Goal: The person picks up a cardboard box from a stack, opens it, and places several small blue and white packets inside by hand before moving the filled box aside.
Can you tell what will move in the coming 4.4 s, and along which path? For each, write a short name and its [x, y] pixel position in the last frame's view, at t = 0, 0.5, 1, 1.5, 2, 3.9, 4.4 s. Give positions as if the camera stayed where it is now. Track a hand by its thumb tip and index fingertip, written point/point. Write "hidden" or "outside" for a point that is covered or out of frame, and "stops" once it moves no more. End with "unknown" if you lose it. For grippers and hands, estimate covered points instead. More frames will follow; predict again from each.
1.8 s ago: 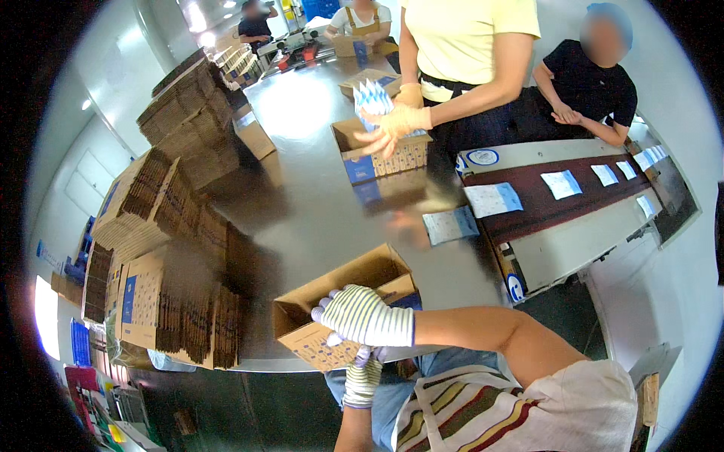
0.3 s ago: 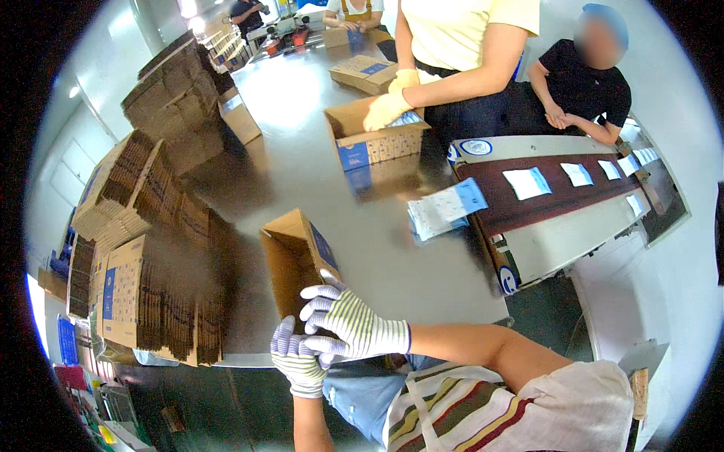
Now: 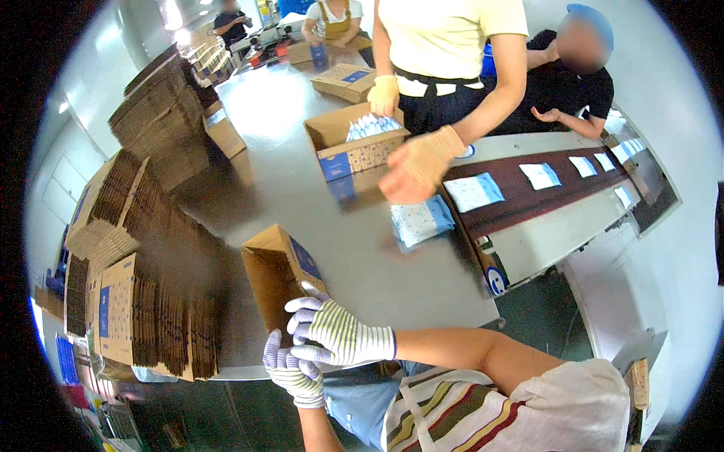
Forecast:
brown cardboard box with blue label: [284, 278] [286, 275] [282, 276] [290, 294] [294, 296] [284, 298] [278, 305]
bunch of blue and white packets: hidden hidden [432, 219] [432, 219] [432, 219] [416, 295] [259, 318]
left hand: [306, 351]/[299, 348] [306, 346]/[302, 352] [317, 345]/[303, 348] [312, 345]/[306, 355] [306, 352]/[304, 355] [310, 349]/[308, 357] [331, 345]/[319, 344]
right hand: [298, 351]/[303, 337] [302, 348]/[305, 335] [303, 344]/[301, 331] [372, 310]/[369, 293] [517, 175]/[516, 167] [421, 302]/[410, 291] [289, 325]/[266, 292]

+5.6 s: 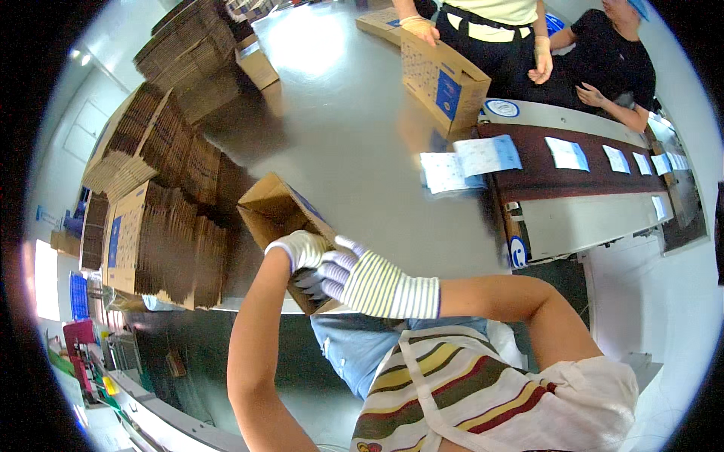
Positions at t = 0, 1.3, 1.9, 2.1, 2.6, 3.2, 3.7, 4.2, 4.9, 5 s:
brown cardboard box with blue label: [291, 235] [307, 228] [314, 233] [314, 233] [311, 228] [309, 235] [311, 231] [309, 233] [314, 237] [308, 240]
bunch of blue and white packets: [313, 282] [345, 273] [337, 281] [337, 281] [322, 280] [339, 282] stops
bunch of blue and white packets: [455, 171] [394, 209] [295, 224] [309, 241] [324, 254] [332, 265] [333, 260] [334, 263] stops
bunch of blue and white packets: hidden [462, 170] [462, 170] [462, 170] [462, 170] [462, 170] [462, 170] [416, 244] [502, 226] [495, 241]
left hand: [337, 261]/[325, 254] [352, 259]/[338, 259] [331, 246]/[321, 242] [292, 203]/[288, 198] [328, 232]/[319, 233] [329, 243]/[317, 226] [331, 241]/[321, 227] [332, 246]/[321, 227] [328, 247]/[316, 229] [327, 249]/[315, 233]
right hand: [341, 289]/[329, 278] [411, 225]/[402, 187] [329, 238]/[309, 201] [330, 253]/[309, 204] [332, 295]/[322, 283] [410, 201]/[409, 184] [470, 145]/[456, 136] [433, 256]/[422, 227] [435, 228]/[417, 204] [419, 238]/[418, 206]

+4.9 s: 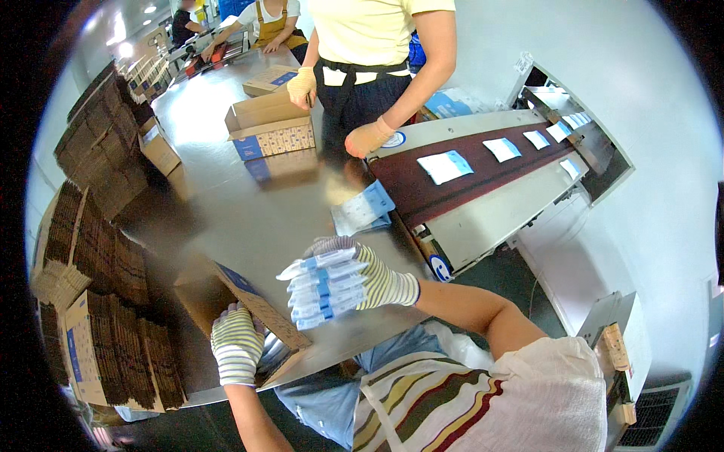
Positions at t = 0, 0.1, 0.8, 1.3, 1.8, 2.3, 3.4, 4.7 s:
brown cardboard box with blue label: [240, 321] [236, 325] [232, 315] [250, 333] [246, 318] [231, 321] [152, 99] hidden
brown cardboard box with blue label: [84, 349] [84, 349] [84, 349] [84, 349] [84, 349] [84, 349] [79, 360] [251, 365]
bunch of blue and white packets: [266, 339] [265, 343] [273, 336] [274, 334] [281, 331] hidden hidden hidden
bunch of blue and white packets: [325, 286] [313, 304] [221, 353] [168, 303] [191, 302] [179, 329] hidden hidden
left hand: [257, 326]/[240, 312] [257, 328]/[241, 316] [260, 319]/[246, 308] [264, 312]/[250, 307] [269, 318]/[259, 315] [265, 321]/[260, 311] [104, 342]/[84, 335] [243, 436]/[209, 423]
right hand: [333, 282]/[311, 266] [323, 296]/[310, 268] [331, 304]/[320, 316] [211, 301]/[193, 285] [230, 305]/[207, 276] [293, 386]/[269, 384] [270, 305]/[261, 284] [331, 201]/[314, 204]

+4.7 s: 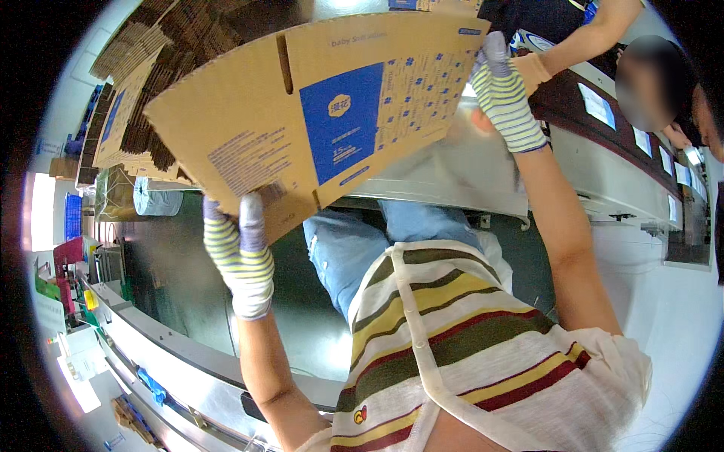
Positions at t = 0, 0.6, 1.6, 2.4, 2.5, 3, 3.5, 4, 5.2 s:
brown cardboard box with blue label: [322, 119] [355, 133] [345, 98] [301, 57] [314, 30] [320, 111] [334, 74] [314, 72] [327, 71]
left hand: [251, 202]/[223, 175] [254, 142]/[242, 145] [311, 116]/[294, 131] [298, 107]/[272, 96] [290, 107]/[264, 95] [335, 182]/[344, 173] [320, 183]/[304, 155] [354, 161]/[327, 164] [348, 148]/[339, 152]
right hand: [483, 43]/[460, 42] [438, 62]/[439, 56] [367, 102]/[402, 115] [399, 66]/[418, 31] [382, 67]/[401, 34] [306, 143]/[299, 111] [316, 113]/[325, 100] [321, 85]/[311, 77] [366, 108]/[365, 83]

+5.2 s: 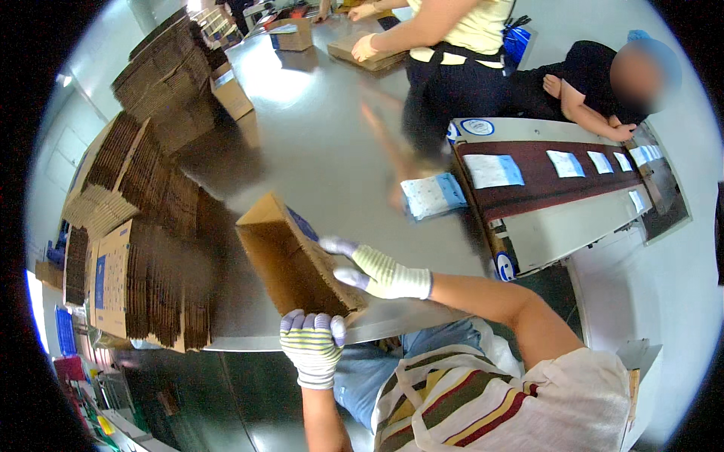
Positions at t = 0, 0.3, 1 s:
right hand: [339, 275]/[330, 247] [434, 207]/[425, 196] [444, 179]/[432, 170]

